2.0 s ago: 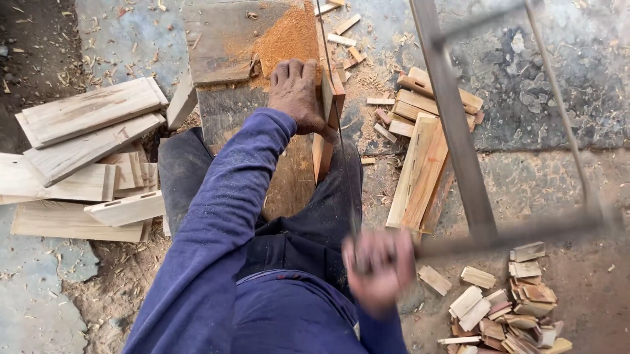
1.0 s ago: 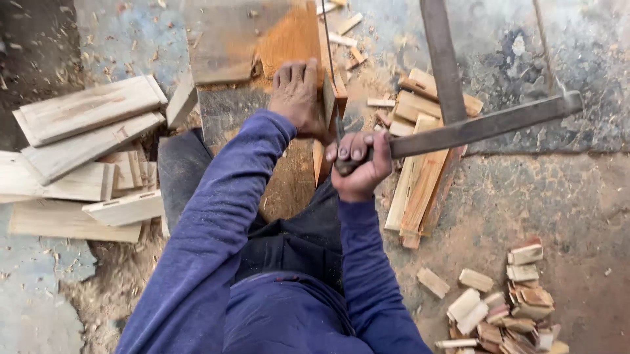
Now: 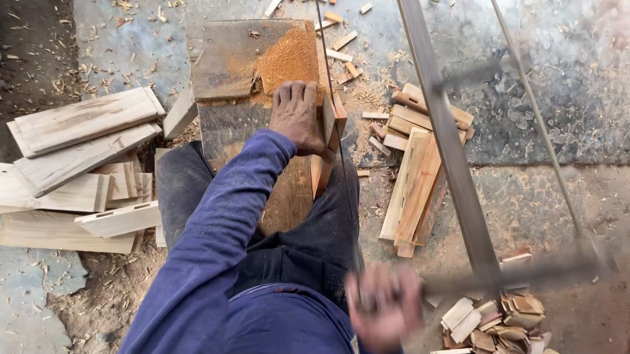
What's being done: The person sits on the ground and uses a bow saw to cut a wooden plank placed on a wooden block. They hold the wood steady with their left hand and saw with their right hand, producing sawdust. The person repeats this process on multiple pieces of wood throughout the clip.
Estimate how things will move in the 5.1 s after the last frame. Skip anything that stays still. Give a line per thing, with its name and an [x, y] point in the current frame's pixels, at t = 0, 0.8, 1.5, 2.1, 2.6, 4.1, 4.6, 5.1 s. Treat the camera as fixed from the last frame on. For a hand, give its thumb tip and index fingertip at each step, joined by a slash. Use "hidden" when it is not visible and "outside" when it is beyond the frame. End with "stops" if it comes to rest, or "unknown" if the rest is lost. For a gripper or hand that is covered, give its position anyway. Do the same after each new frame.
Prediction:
wooden-framed bow saw: [443, 118] [450, 127] [437, 92] [447, 135] [441, 119] [434, 84] [429, 81] [442, 101]
right hand: [417, 279]/[398, 291] [450, 310]/[423, 323] [423, 203]/[398, 224] [436, 302]/[413, 314] [417, 258]/[395, 275] [393, 161]/[373, 180] [405, 183]/[387, 205] [420, 228]/[399, 248]

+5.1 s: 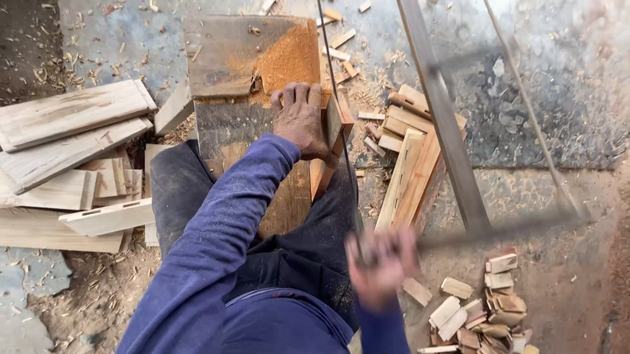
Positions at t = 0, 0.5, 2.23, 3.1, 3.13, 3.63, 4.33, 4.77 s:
wooden-framed bow saw: [443, 113] [473, 82] hidden [377, 223] [377, 223] [377, 220] [500, 168] [483, 155]
long reddish wooden plank: [332, 140] [325, 146] [315, 164] [321, 143] [321, 144] [321, 142] [328, 129] [332, 126]
left hand: [333, 167]/[317, 87] [335, 130]/[317, 79] [321, 104]/[299, 88] [337, 89]/[335, 53] [338, 91]/[336, 55] [334, 108]/[331, 74] [341, 140]/[325, 74] [338, 139]/[324, 74]
right hand: [420, 235]/[399, 254] [439, 209]/[416, 218] unknown

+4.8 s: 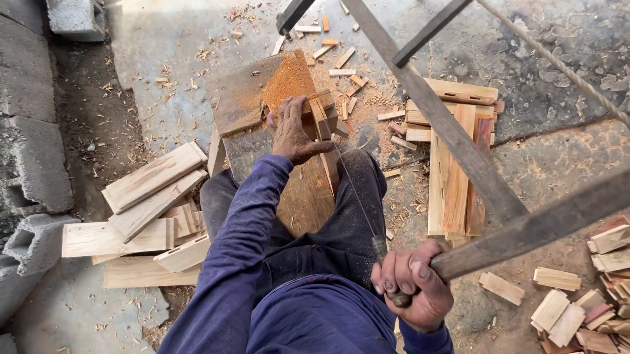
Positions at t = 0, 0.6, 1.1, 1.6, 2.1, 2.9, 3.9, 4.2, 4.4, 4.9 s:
wooden-framed bow saw: [433, 108] [423, 110] [411, 100] [398, 78] [411, 105] [393, 77] [379, 62] [377, 57] [382, 57] [387, 65]
left hand: [333, 149]/[303, 99] [345, 150]/[307, 135] [336, 158]/[320, 147] [338, 157]/[320, 146] [334, 159]/[319, 149] [336, 162]/[318, 152] [338, 160]/[317, 152] [334, 157]/[307, 147] [323, 150]/[279, 114] [330, 156]/[293, 109]
right hand: [423, 271]/[418, 274] [450, 279]/[436, 287] [448, 255]/[432, 269] [373, 145]/[368, 166] [410, 229]/[403, 245] [363, 134]/[355, 151] [346, 120]/[344, 135] [343, 113]/[342, 130] [343, 114]/[343, 129] [362, 133]/[361, 153]

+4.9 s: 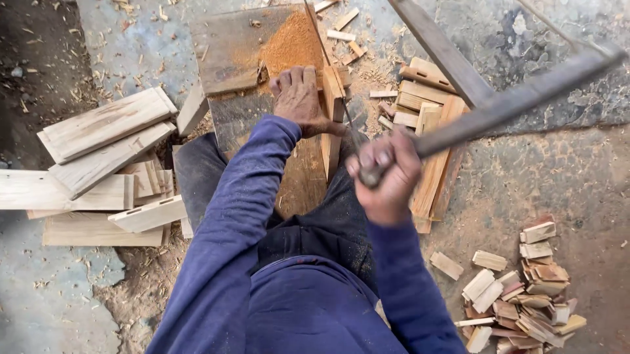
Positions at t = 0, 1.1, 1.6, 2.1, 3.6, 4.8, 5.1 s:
wooden-framed bow saw: [458, 67] [458, 90] [463, 111] [459, 86] [459, 69] [455, 66] [475, 117]
long reddish wooden plank: [334, 120] [333, 121] [333, 120] [332, 118] [336, 106] [336, 100] [338, 105]
right hand: [403, 137]/[396, 159] [417, 201]/[403, 222] [420, 236]/[409, 253] [422, 205]/[410, 227] [410, 141]/[389, 153] [409, 143]/[391, 172] [446, 260]/[435, 288]

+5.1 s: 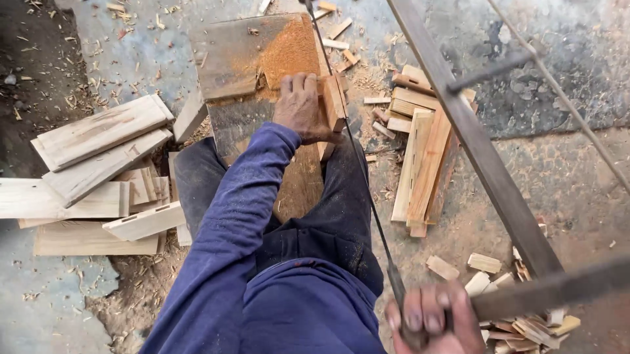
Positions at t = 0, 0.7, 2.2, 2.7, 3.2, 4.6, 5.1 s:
wooden-framed bow saw: [463, 118] [463, 132] [438, 74] [437, 64] [439, 75] [414, 38] [441, 65]
right hand: [444, 252]/[435, 279] [446, 287]/[430, 306] [400, 169]/[382, 184] [396, 154]/[378, 172] [417, 201]/[402, 222] [414, 102]/[394, 121] [436, 142]/[414, 166]

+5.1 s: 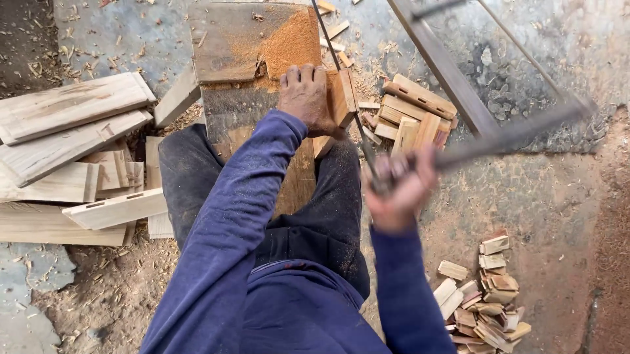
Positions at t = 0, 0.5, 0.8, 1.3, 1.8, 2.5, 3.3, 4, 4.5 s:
wooden-framed bow saw: [455, 84] [457, 117] [459, 110] [451, 80] [513, 153] [390, 220] [373, 217] [365, 220] [375, 227]
long reddish wooden plank: [338, 108] [335, 111] [335, 112] [333, 112] [333, 111] [253, 164] [246, 163] [335, 41] [358, 116]
left hand: [344, 142]/[316, 77] [342, 145]/[318, 76] [339, 142]/[316, 77] [337, 142]/[315, 72] [339, 148]/[326, 89] [122, 198]/[110, 170] [300, 181]/[296, 135] [342, 80]/[346, 51] [375, 141]/[359, 89]
right hand: [439, 157]/[416, 178] [425, 240]/[407, 252] [422, 218]/[403, 236] [400, 155]/[386, 167] [428, 302]/[424, 302] [357, 268]/[359, 271] [352, 263]/[354, 264] [340, 266]/[342, 267] [342, 269]/[343, 272]

